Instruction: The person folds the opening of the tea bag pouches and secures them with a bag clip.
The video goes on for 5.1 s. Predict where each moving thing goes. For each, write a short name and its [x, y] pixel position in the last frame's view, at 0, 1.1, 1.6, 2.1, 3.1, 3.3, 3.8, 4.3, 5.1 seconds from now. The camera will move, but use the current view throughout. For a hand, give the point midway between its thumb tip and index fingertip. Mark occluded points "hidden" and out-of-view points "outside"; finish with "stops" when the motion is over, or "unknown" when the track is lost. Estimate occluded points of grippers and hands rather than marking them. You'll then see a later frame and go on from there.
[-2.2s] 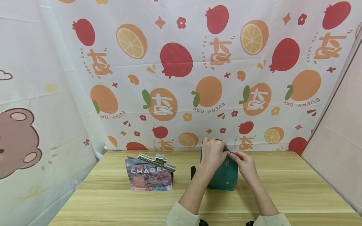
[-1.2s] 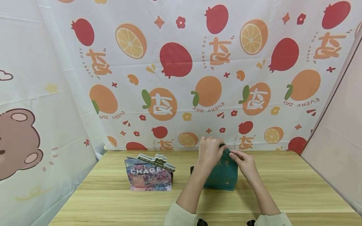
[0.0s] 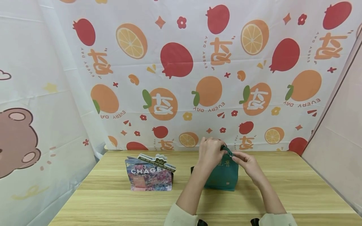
left hand: [217, 150] [219, 149] [219, 147] [213, 143] [191, 161] [190, 170] [189, 175] [186, 170] [184, 171]

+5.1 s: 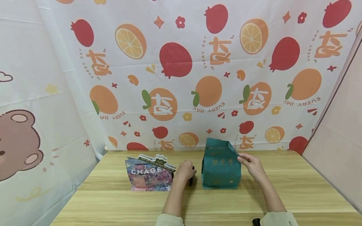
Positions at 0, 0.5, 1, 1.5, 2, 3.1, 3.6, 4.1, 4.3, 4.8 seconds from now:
black bag clip: [192, 176] [195, 177] [196, 179] [195, 174] [196, 169] [205, 159] [209, 154] [213, 149] [216, 145] [222, 137]
left hand: [184, 172] [187, 172] [185, 175] [184, 175] [188, 171] [194, 157] [199, 152] [207, 148] [210, 144] [216, 135]

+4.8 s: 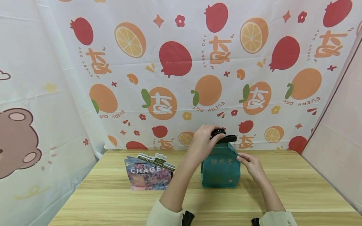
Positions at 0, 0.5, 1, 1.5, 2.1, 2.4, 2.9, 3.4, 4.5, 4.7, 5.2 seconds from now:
teal tea pouch: [221, 164] [221, 165] [221, 165] [222, 165] [222, 166] [223, 166] [225, 170] stops
black bag clip: [223, 136] [230, 130] [233, 133] [236, 137] [238, 141] [239, 144] hidden hidden hidden hidden [239, 148]
left hand: [216, 134] [224, 128] [227, 132] [229, 136] [229, 138] [229, 141] [233, 142] [233, 144] [230, 148] stops

